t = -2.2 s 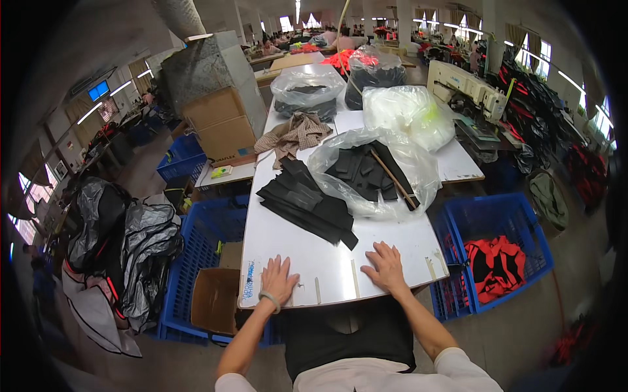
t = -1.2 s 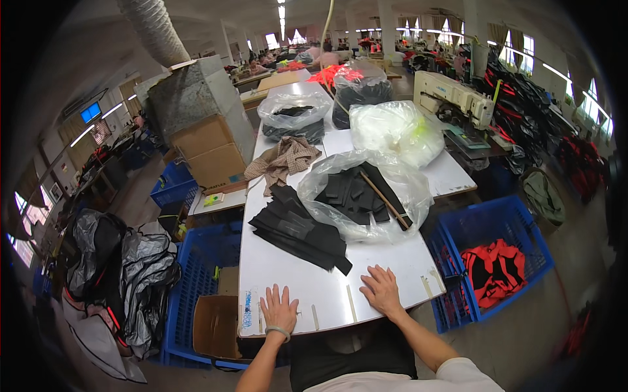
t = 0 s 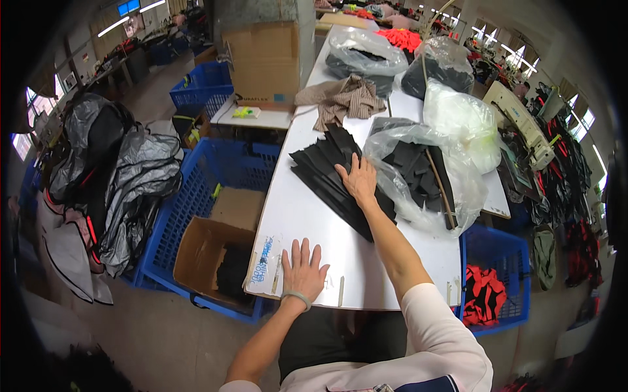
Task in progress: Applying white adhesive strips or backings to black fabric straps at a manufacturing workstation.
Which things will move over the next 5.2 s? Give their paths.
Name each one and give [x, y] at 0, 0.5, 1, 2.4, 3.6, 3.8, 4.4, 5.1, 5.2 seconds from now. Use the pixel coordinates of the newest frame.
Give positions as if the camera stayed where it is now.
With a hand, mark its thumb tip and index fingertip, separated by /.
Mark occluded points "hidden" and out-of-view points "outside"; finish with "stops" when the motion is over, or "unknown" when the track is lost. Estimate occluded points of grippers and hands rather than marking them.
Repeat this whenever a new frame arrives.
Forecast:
pile of black fabric straps: [339, 179] [329, 195] [333, 200] [342, 195] stops
clear plastic bag of white strips: [463, 122] [463, 122] [463, 122] [480, 102] [443, 152] [442, 152] [443, 150] [461, 125] [456, 128]
left hand: [327, 268]/[316, 247] [342, 249]/[313, 224] [342, 239]/[315, 212] [337, 238]/[309, 214] [414, 237]/[421, 209] [445, 208]/[427, 190] [421, 226]/[416, 205] [424, 190]/[418, 185] [423, 189]/[416, 186]
right hand: [337, 166]/[356, 154] [323, 184]/[338, 166] [325, 165]/[329, 168] [520, 101]/[524, 101] [479, 159]/[486, 153] [495, 132]/[507, 131] [507, 105]/[506, 108] [532, 70]/[533, 77] [527, 71]/[527, 79]

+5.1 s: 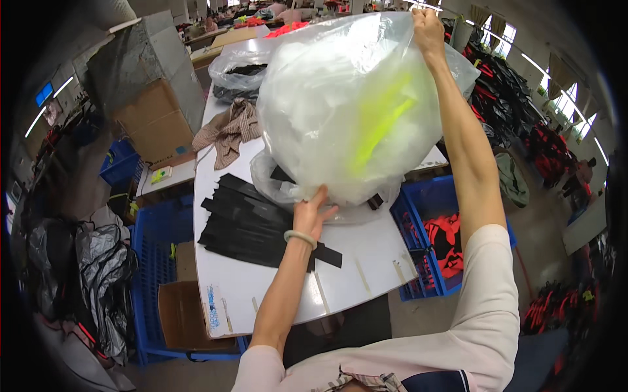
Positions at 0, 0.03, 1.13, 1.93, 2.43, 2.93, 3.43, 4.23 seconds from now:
clear plastic bag of white strips: [348, 108] [344, 112] [358, 137] stops
black fabric strap: hidden hidden hidden hidden [254, 257] [298, 263] [305, 272] [314, 253]
left hand: [327, 192]/[324, 187] [327, 191]/[324, 188] [342, 222]/[340, 207] [298, 253]/[275, 234] [259, 252]/[263, 245] [298, 261]/[302, 252] [300, 263]/[308, 262] [290, 238]/[307, 237]
right hand: [411, 13]/[417, 20] [406, 18]/[411, 25] [358, 199]/[349, 191] [273, 236]/[274, 227] [276, 258]/[274, 255] [318, 272]/[326, 267] [325, 280]/[329, 280] [327, 274]/[337, 256]

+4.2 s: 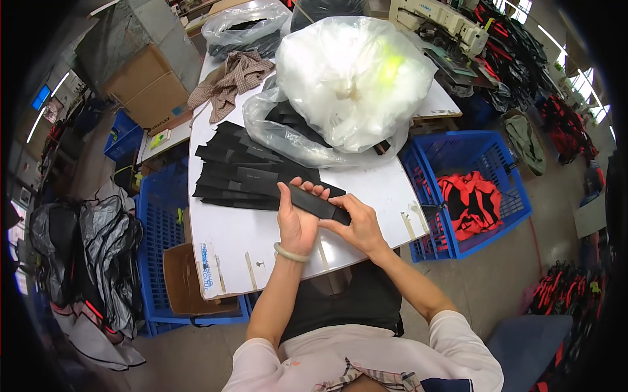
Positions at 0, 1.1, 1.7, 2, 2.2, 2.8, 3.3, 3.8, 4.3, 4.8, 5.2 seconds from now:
clear plastic bag of white strips: [351, 80] [347, 74] [356, 93] stops
black fabric strap: [306, 201] [309, 221] [317, 210] [323, 180] [327, 180] [308, 225] [292, 244] [283, 250] [279, 250] stops
small translucent white strip: hidden hidden [339, 145] [342, 145] [343, 146] [324, 214] [318, 227] [318, 261] [303, 258] [301, 256] hidden
left hand: [278, 184]/[298, 183] [315, 202]/[317, 215] [324, 189]/[330, 185] [331, 159]/[330, 153] [334, 160]/[332, 155] [330, 217]/[327, 212] [275, 216]/[288, 228] [244, 225]/[273, 234] [236, 228]/[263, 234] stops
right hand: [322, 225]/[333, 204] [355, 130]/[356, 128] [343, 166]/[340, 158] [345, 162]/[346, 153] [351, 155]/[350, 146] [327, 231]/[335, 218] [327, 238]/[330, 234] [319, 264]/[329, 258] [317, 268]/[319, 260] [304, 269]/[303, 261] [305, 279]/[301, 262]

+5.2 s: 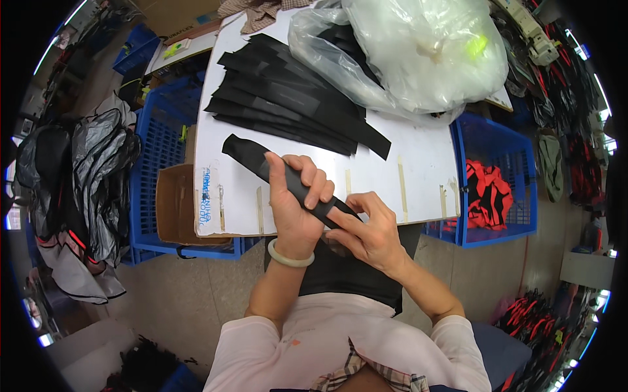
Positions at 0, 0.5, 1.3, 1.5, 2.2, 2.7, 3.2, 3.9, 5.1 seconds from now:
black fabric strap: [306, 191] [315, 206] [348, 219] [332, 212] [378, 201] stops
left hand: [264, 157]/[297, 170] [332, 204]/[350, 207] [361, 208]/[368, 223] [335, 196]/[360, 193] [374, 237]/[391, 207] [376, 235]/[394, 208] [382, 229]/[395, 208] stops
right hand: [332, 235]/[333, 215] [365, 237]/[375, 217] [358, 228]/[357, 206] [364, 237]/[366, 217] [407, 225]/[412, 209] [409, 224]/[412, 213] [412, 224]/[415, 213] [417, 221]/[418, 212] [306, 215]/[307, 207]

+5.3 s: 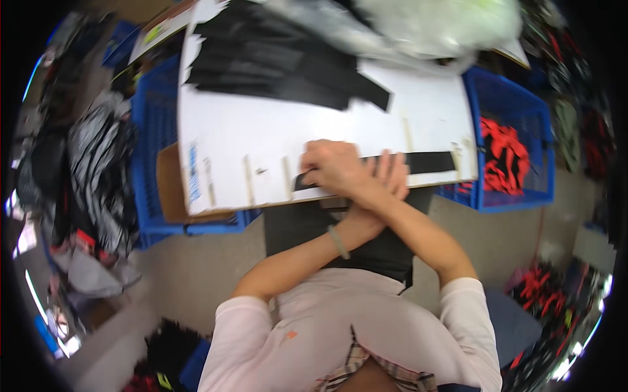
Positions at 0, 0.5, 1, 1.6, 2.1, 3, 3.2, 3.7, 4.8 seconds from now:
black fabric strap: [378, 168] [376, 167] [374, 166] [281, 154] [233, 142] stops
black fabric strap: hidden hidden hidden hidden [295, 103] [340, 135] [345, 134] [362, 129] [339, 116]
right hand: [307, 179]/[310, 171] [305, 177]/[307, 170] [303, 176]/[306, 170] [304, 88]/[308, 77] [318, 94]/[321, 98] [362, 165]/[362, 170] [359, 165]/[360, 171] [400, 125]/[389, 123] [372, 150]/[379, 134]

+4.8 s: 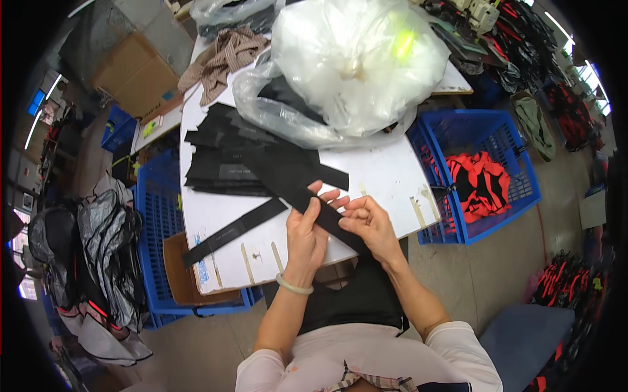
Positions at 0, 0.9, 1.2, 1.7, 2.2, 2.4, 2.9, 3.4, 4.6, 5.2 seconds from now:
clear plastic bag of white strips: [358, 64] [358, 64] [358, 64] [358, 64] [352, 54] [340, 66] stops
black fabric strap: [309, 203] [311, 192] [295, 209] [287, 219] [287, 221] [292, 215] [300, 212] [300, 225] [281, 231] [273, 232]
small translucent white strip: hidden hidden hidden hidden hidden [355, 163] [327, 198] [319, 217] [332, 250] [312, 251]
left hand: [314, 201]/[322, 187] [290, 177]/[308, 174] [277, 191]/[297, 198] [272, 194]/[288, 202] [288, 194]/[300, 200] [298, 193]/[309, 187] [329, 210]/[327, 196] [320, 216]/[317, 209] [257, 212]/[282, 216] [243, 212]/[267, 215]
right hand: [341, 224]/[344, 210] [335, 218]/[339, 195] [323, 226]/[325, 216] [347, 109]/[354, 108] [355, 101]/[356, 101] [341, 158]/[346, 154] [339, 224]/[343, 222] [331, 236]/[339, 221] [324, 248]/[336, 245] [322, 255]/[328, 246]

